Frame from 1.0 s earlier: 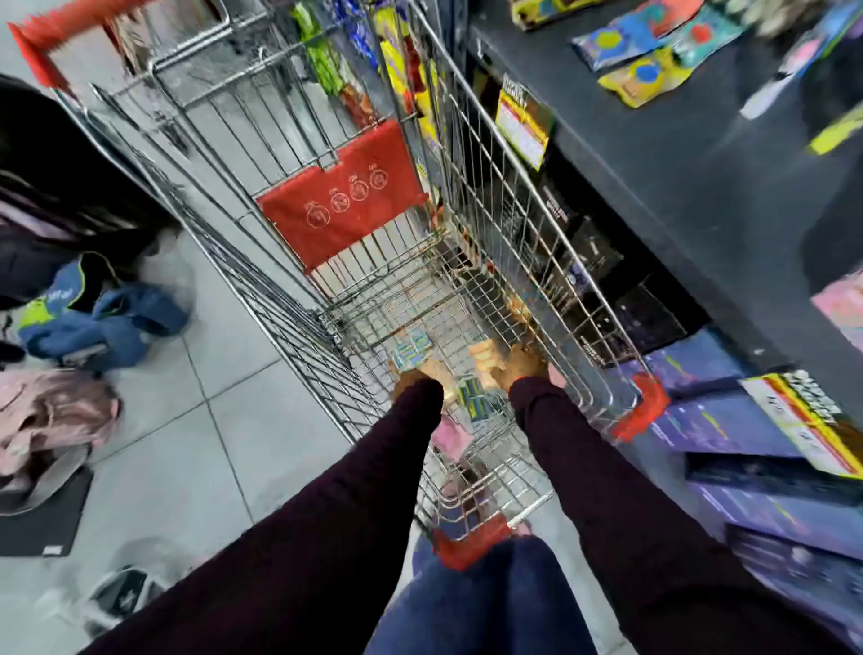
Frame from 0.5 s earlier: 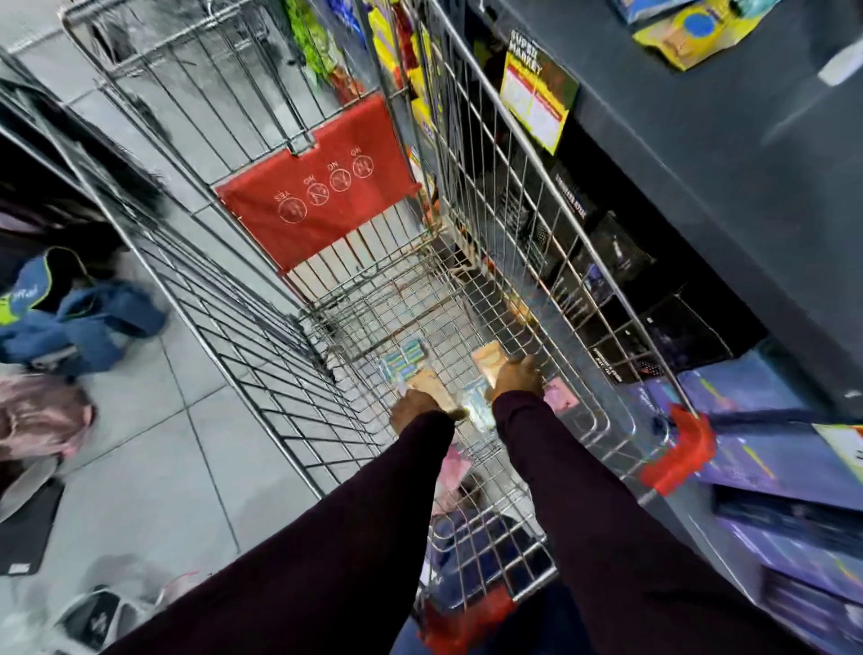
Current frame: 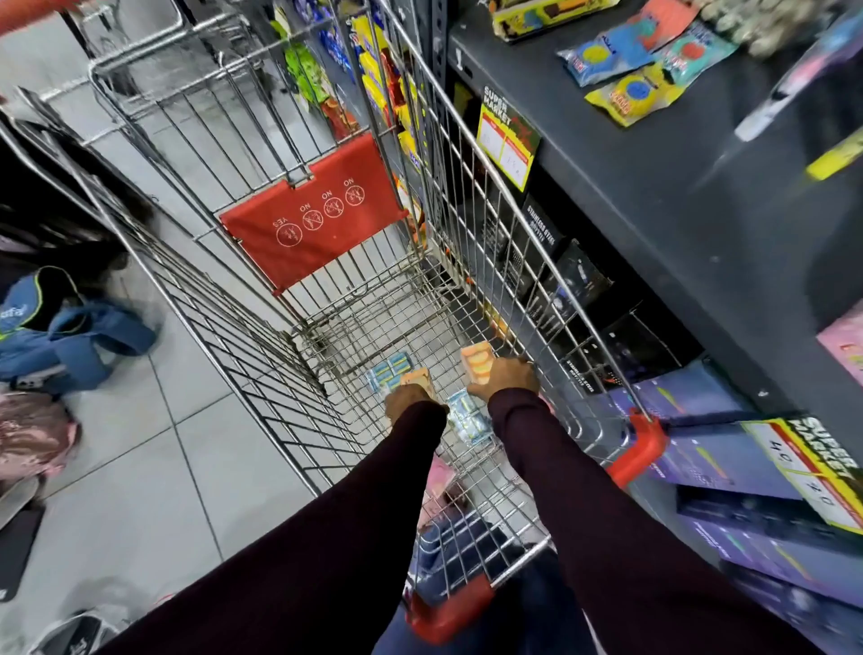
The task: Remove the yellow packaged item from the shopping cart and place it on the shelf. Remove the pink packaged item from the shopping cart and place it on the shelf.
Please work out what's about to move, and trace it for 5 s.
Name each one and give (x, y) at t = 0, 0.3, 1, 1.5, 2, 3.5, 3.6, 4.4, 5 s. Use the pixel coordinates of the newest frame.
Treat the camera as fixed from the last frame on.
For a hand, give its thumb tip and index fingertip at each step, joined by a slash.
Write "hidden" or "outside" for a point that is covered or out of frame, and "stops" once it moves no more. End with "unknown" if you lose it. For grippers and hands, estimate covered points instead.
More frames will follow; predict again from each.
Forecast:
yellow packaged eraser: (417, 381) (426, 342) outside outside outside hidden hidden outside outside
yellow packaged eraser: (477, 361) (499, 338) outside outside outside hidden hidden outside outside
pink packaged eraser: (438, 479) (438, 479) (438, 479) (438, 479) (438, 479) (438, 479) (438, 479) (451, 428) (560, 314)
pink packaged eraser: (534, 413) (534, 413) (534, 413) (534, 413) (534, 413) (534, 413) (534, 413) (527, 384) (719, 299)
left hand: (447, 409)/(410, 401) (457, 377)/(410, 358) outside outside outside unknown
right hand: (466, 389)/(499, 372) (479, 371)/(524, 362) outside outside outside unknown

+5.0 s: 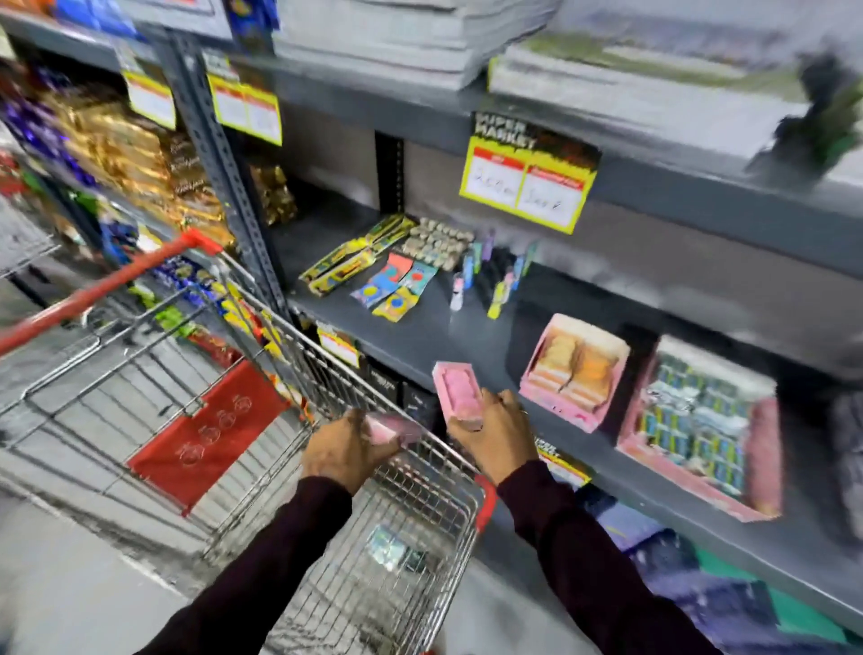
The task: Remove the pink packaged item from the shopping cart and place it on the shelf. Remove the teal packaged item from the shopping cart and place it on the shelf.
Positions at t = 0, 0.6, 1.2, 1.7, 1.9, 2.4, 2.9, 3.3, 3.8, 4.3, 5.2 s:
pink packaged eraser: (391, 429) (555, 344) (564, 343) stops
pink packaged eraser: (458, 393) (604, 360) stops
teal striped packet: (314, 534) (314, 534) (314, 534) (314, 534) (314, 534) (314, 534) (320, 529) (336, 473) (457, 390) (647, 391) (677, 428)
teal striped packet: (394, 550) (394, 550) (394, 550) (394, 550) (394, 550) (394, 550) (384, 533) (390, 468) (510, 380) (709, 420) (714, 453)
left hand: (402, 437)/(362, 430) (564, 371)/(532, 357) (550, 364)/(542, 351) (441, 428)/(434, 428) (377, 466)/(368, 474) (320, 548)/(292, 530) (333, 548)/(299, 532) (354, 486)/(316, 483) (475, 429)/(432, 410) (680, 425)/(605, 378) (658, 422)/(658, 410)
right hand: (453, 419)/(477, 405) (578, 373)/(610, 380) (605, 385)/(619, 375) (445, 414)/(454, 408) (389, 456)/(397, 452) (386, 537)/(400, 516) (389, 533)/(401, 514) (375, 484)/(407, 465) (492, 395)/(531, 393) (706, 449)/(739, 431) (755, 472)/(731, 445)

